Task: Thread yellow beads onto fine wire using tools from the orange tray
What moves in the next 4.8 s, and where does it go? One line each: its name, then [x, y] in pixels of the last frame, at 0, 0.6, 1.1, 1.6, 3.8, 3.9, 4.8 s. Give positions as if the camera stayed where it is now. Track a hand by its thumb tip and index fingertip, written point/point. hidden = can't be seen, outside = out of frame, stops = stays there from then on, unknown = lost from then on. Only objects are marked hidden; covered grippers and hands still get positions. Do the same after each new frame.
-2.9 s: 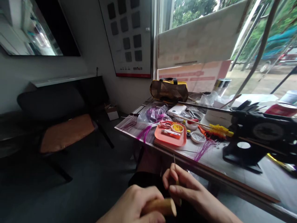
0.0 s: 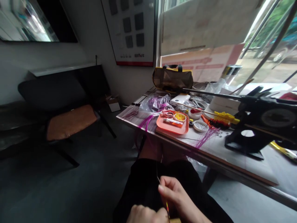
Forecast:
wooden dowel: [174, 221] [164, 118] [164, 124] stops
yellow-handled needle tool: [160, 183] [188, 150] [174, 148] [166, 129] stops
pink-handled scissors: [168, 115] [168, 115] [168, 115] [163, 111] hidden [158, 160] [164, 112]
fine wire with beads: [167, 208] [167, 174] [168, 147] [144, 139] [139, 164] [137, 165] [141, 162]
left hand: outside [160, 118]/[161, 119] [164, 148]/[164, 159] [144, 139]/[140, 150] [139, 161]/[135, 172] [138, 160]/[134, 172] [142, 159]/[138, 172]
right hand: [159, 184]/[166, 194] [186, 142]/[185, 152] [173, 138]/[171, 143] [164, 114]/[164, 114] unknown

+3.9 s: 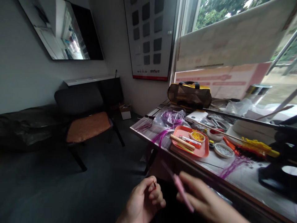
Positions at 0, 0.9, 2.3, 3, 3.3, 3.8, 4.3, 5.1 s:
pink-handled scissors: [178, 183] [182, 127] [185, 129] stops
orange and white lighter: [191, 141] hidden [167, 190] stops
fine wire with beads: [155, 183] [158, 181] [162, 185] stops
left hand: [155, 178]/[150, 190] [159, 178]/[154, 192] [162, 181]/[158, 196] [164, 182]/[159, 193] stops
right hand: [175, 191]/[178, 191] [182, 133]/[183, 131] [169, 177]/[169, 196] [168, 176]/[169, 204] stops

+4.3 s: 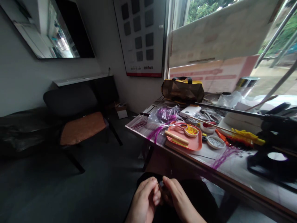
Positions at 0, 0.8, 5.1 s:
orange and white lighter: [162, 185] [162, 185] [181, 129]
left hand: [158, 178]/[155, 188] [158, 179]/[154, 189] [161, 166]/[160, 168]
right hand: [163, 173]/[166, 201] [162, 172]/[165, 199] [166, 167]/[165, 172]

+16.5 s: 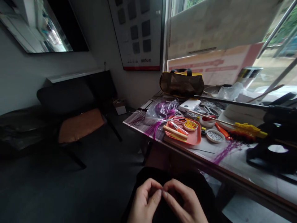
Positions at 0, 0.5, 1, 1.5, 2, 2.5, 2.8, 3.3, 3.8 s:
left hand: [162, 188]/[162, 193] [156, 184]/[157, 191] stops
right hand: [163, 191]/[163, 197] [166, 190]/[164, 195] [167, 190]/[163, 193] [167, 189]/[163, 194] [167, 189]/[163, 195] [166, 189]/[163, 195] [166, 189]/[163, 195] [166, 189]/[163, 195] [164, 189]/[161, 190]

